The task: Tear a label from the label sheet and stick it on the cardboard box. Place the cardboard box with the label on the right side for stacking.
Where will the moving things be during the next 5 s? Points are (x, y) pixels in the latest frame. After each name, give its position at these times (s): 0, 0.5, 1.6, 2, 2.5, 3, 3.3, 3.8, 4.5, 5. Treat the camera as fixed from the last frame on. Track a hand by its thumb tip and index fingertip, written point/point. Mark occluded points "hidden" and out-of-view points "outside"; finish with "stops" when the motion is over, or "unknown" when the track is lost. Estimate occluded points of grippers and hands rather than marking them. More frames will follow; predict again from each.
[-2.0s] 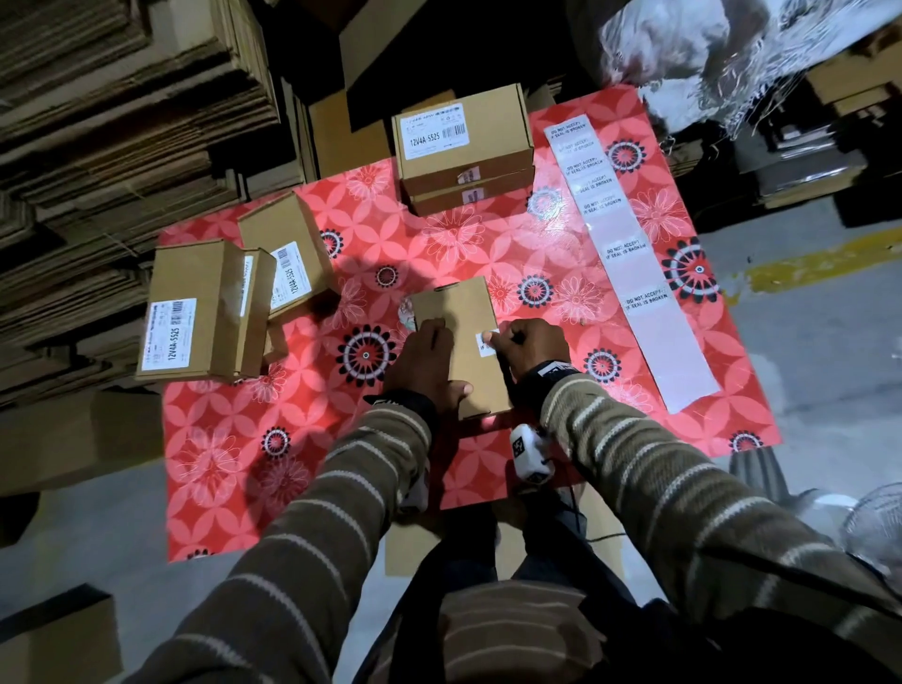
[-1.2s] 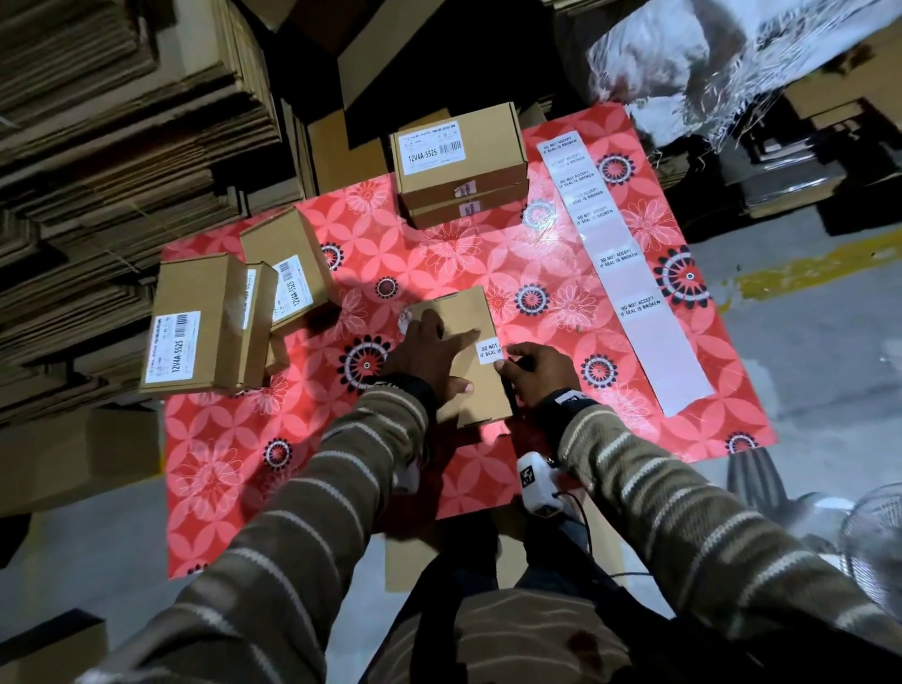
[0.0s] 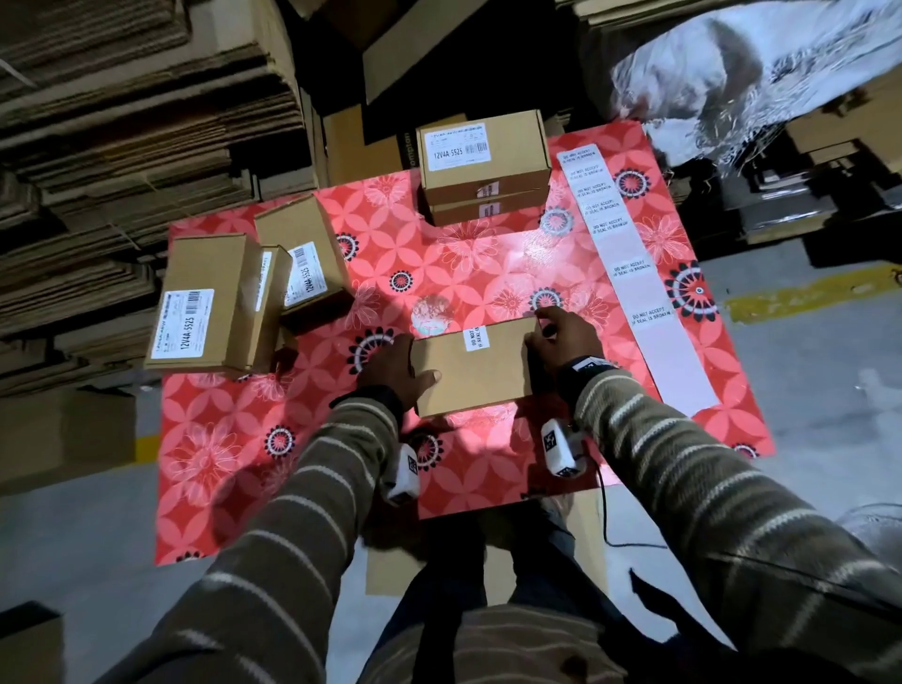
small cardboard box with barcode label: (475, 367) (477, 319) (490, 368) (484, 363) (485, 365) (485, 365) (481, 346) (484, 189) (482, 148) (482, 150)
small white seal label: (476, 338) (478, 297) hidden hidden hidden hidden hidden hidden hidden hidden
left hand: (437, 374)/(415, 347) (424, 319)/(408, 303) (443, 422)/(430, 355) (445, 399)/(420, 341) (450, 401)/(428, 342) (450, 405)/(427, 346) (451, 388)/(424, 324) (442, 229)/(412, 165) (440, 158)/(421, 120) (439, 159)/(421, 123)
right hand: (533, 333)/(535, 314) (540, 307)/(548, 281) (558, 404)/(551, 368) (540, 373)/(549, 328) (535, 373)/(536, 335) (535, 375)/(533, 343) (534, 358)/(530, 325) (545, 193)/(545, 153) (528, 134)/(529, 112) (527, 136)/(528, 117)

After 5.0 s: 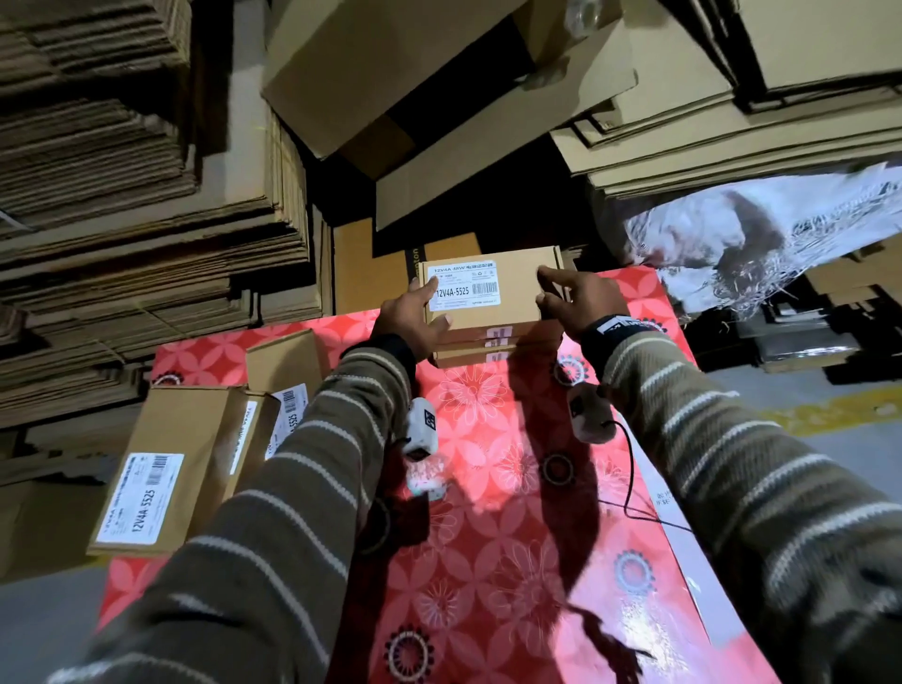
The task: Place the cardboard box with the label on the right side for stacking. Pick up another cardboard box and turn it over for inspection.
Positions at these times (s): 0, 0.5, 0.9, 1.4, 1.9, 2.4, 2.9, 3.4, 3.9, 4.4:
small cardboard box with barcode label: (166, 470) (166, 470) (166, 470) (168, 469) (182, 459) (193, 455) (356, 487) (463, 541) (454, 544) (483, 527)
left hand: (446, 316)/(429, 276) (386, 360)/(370, 313) (211, 505)/(198, 465) (98, 567)/(77, 516) (101, 548)/(69, 510) (142, 520)/(124, 477) (320, 555)/(307, 504) (431, 625)/(424, 552) (430, 667)/(403, 605) (437, 585)/(411, 534)
right hand: (541, 297)/(542, 276) (478, 312)/(489, 281) (304, 458)/(303, 417) (175, 518)/(178, 480) (168, 480)/(168, 431) (178, 496)/(197, 468) (351, 538)/(367, 478) (478, 600)/(490, 535) (488, 532)/(476, 479) (544, 570)/(551, 517)

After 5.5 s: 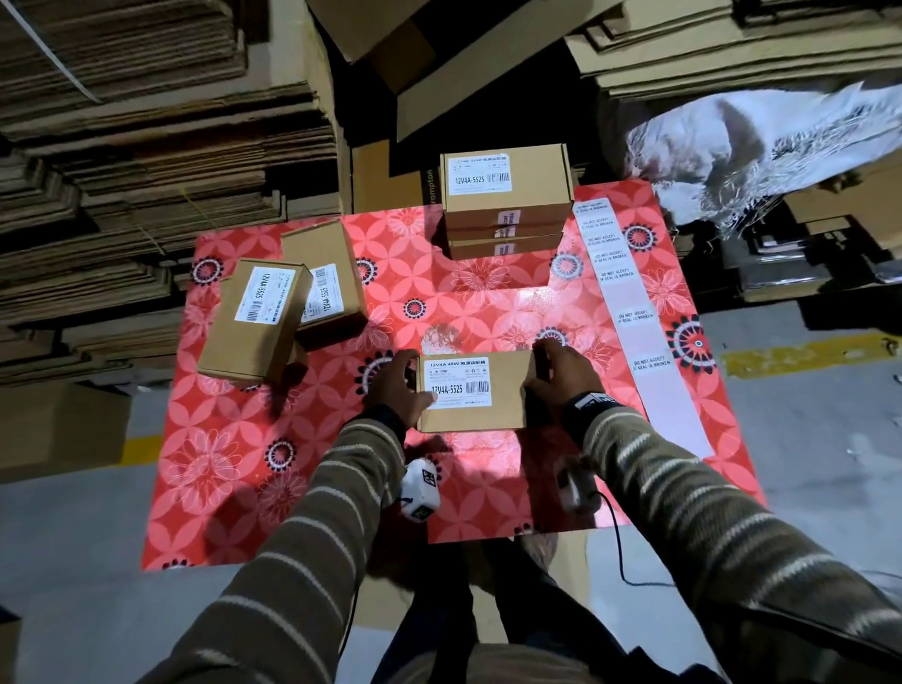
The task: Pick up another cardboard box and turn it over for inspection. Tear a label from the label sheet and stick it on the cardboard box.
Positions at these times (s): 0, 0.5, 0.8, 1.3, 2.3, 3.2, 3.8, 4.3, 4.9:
small cardboard box with barcode label: (476, 391) (488, 342) (494, 376) (492, 394) (508, 385) (503, 360) stops
left hand: (435, 395)/(420, 358) (431, 346)/(415, 335) (438, 392)/(427, 379) (437, 425)/(426, 407) (487, 351)/(506, 319) (628, 365)/(631, 330) (618, 355)/(635, 316) (614, 353)/(635, 317) (607, 351)/(635, 317)
right hand: (532, 384)/(535, 352) (547, 329)/(554, 307) (557, 397)/(563, 381) (549, 418)/(559, 400) (544, 450)/(552, 420) (689, 376)/(690, 363) (676, 366)/(676, 348) (669, 363)/(671, 357) (678, 372)/(683, 371)

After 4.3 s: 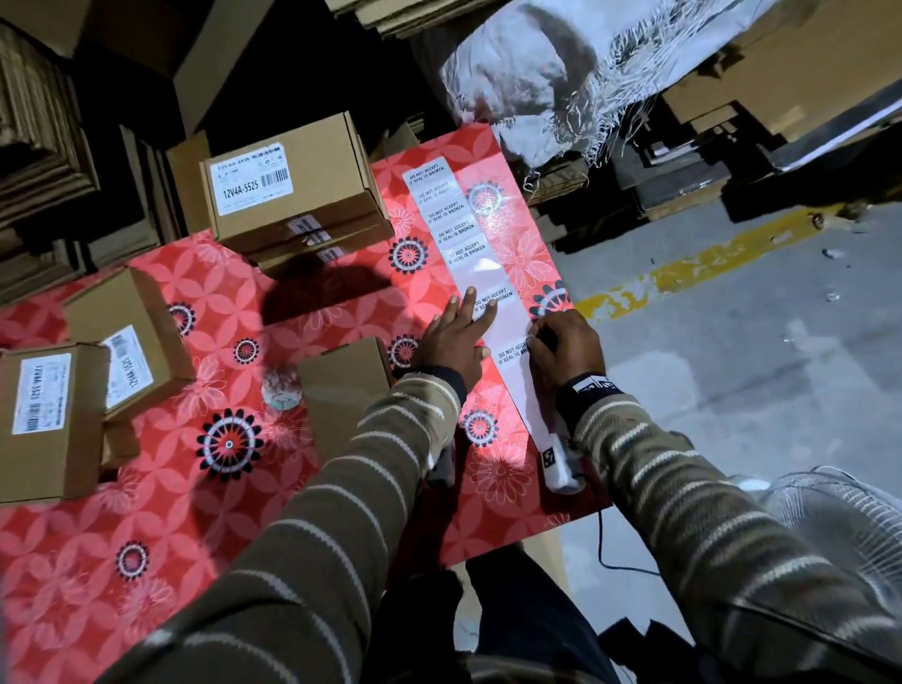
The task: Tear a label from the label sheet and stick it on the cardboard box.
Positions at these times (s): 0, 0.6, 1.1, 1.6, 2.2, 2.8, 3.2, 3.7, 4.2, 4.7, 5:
small cardboard box with barcode label: (345, 395) (345, 395) (345, 395) (358, 421) (364, 415) stops
small white seal label: (513, 351) (517, 360) (536, 385) (450, 407) (410, 415) (401, 408) (395, 408) stops
left hand: (479, 347)/(493, 300) (471, 346)/(493, 300) (467, 343)/(490, 293) (338, 429)/(324, 375) (364, 463)/(340, 388) (365, 464)/(358, 383) (366, 462)/(372, 393) (363, 462)/(372, 399) (368, 461)/(373, 400) (367, 466)/(373, 398) (363, 466)/(374, 398)
right hand: (535, 347)/(537, 339) (541, 361)/(546, 358) (563, 382)/(569, 385) (474, 400)/(471, 397) (431, 408)/(427, 409) (415, 403)/(409, 407) (413, 396)/(410, 398) (408, 398)/(407, 399) (405, 398)/(403, 403) (414, 402)/(410, 398) (417, 411)/(406, 412)

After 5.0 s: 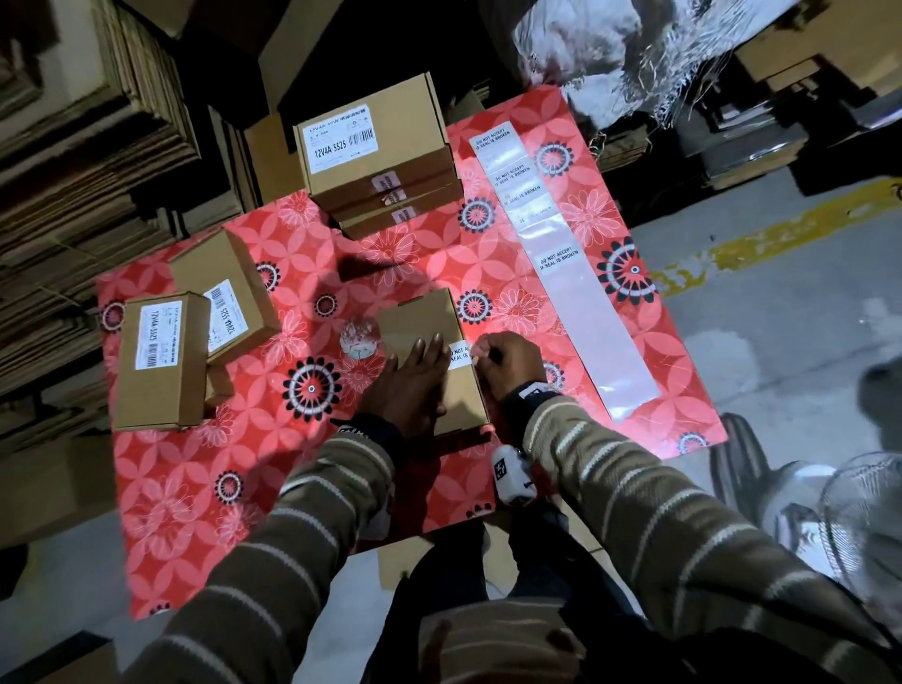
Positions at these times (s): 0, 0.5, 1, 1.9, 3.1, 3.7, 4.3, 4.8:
small cardboard box with barcode label: (433, 364) (433, 364) (433, 365) (428, 363) (423, 366) (418, 372) (382, 381) (382, 360)
small white seal label: (459, 354) (458, 355) (458, 354) (451, 355) (449, 353) (439, 351) (384, 351) (377, 333)
left hand: (436, 408)/(447, 345) (440, 407)/(447, 347) (441, 406)/(448, 346) (446, 412)/(451, 363) (423, 362)/(429, 331) (417, 330)/(423, 284) (352, 389)/(330, 353) (339, 369)/(322, 350)
right hand: (487, 359)/(477, 360) (467, 350)/(462, 342) (469, 353)/(466, 355) (455, 347)/(469, 355) (466, 375)/(478, 371) (472, 405)/(472, 404) (433, 323)/(426, 313) (436, 330)/(442, 311)

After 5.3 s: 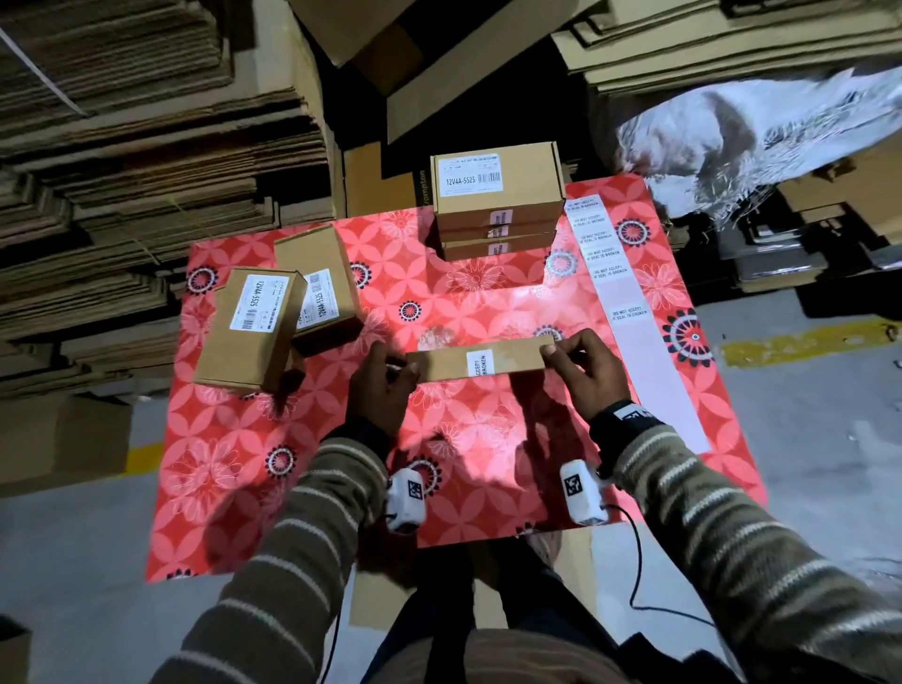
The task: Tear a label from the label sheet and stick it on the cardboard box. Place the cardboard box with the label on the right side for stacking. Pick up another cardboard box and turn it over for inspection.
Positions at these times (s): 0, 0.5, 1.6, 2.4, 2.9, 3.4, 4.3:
small cardboard box with barcode label: (481, 360) (488, 402) (507, 174) (497, 168) stops
small white seal label: (481, 362) (493, 442) hidden (503, 200) (506, 204) (495, 204) (472, 206)
left hand: (416, 365)/(403, 368) (431, 447)/(433, 420) (456, 215)/(425, 160) (468, 207)/(438, 153) (466, 205)/(448, 159) (409, 302)/(384, 274) (228, 399)/(198, 377)
right hand: (549, 349)/(562, 358) (554, 433)/(549, 405) (565, 200)/(578, 161) (560, 181)/(566, 151) (581, 177)/(580, 147) (505, 232)/(496, 220) (279, 301)/(279, 261)

